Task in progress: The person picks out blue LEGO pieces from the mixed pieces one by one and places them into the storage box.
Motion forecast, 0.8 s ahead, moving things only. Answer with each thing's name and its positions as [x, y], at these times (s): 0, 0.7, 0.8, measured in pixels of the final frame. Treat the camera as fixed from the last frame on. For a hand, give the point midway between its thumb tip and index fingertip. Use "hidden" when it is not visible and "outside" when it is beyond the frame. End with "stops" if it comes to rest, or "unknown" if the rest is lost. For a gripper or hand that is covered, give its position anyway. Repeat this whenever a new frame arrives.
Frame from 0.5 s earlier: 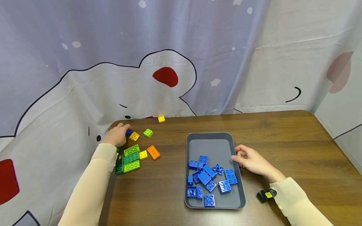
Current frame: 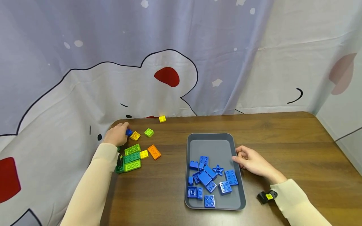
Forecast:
small blue LEGO brick: [129, 132] [151, 134] hidden
left hand: [128, 131] [149, 133] unknown

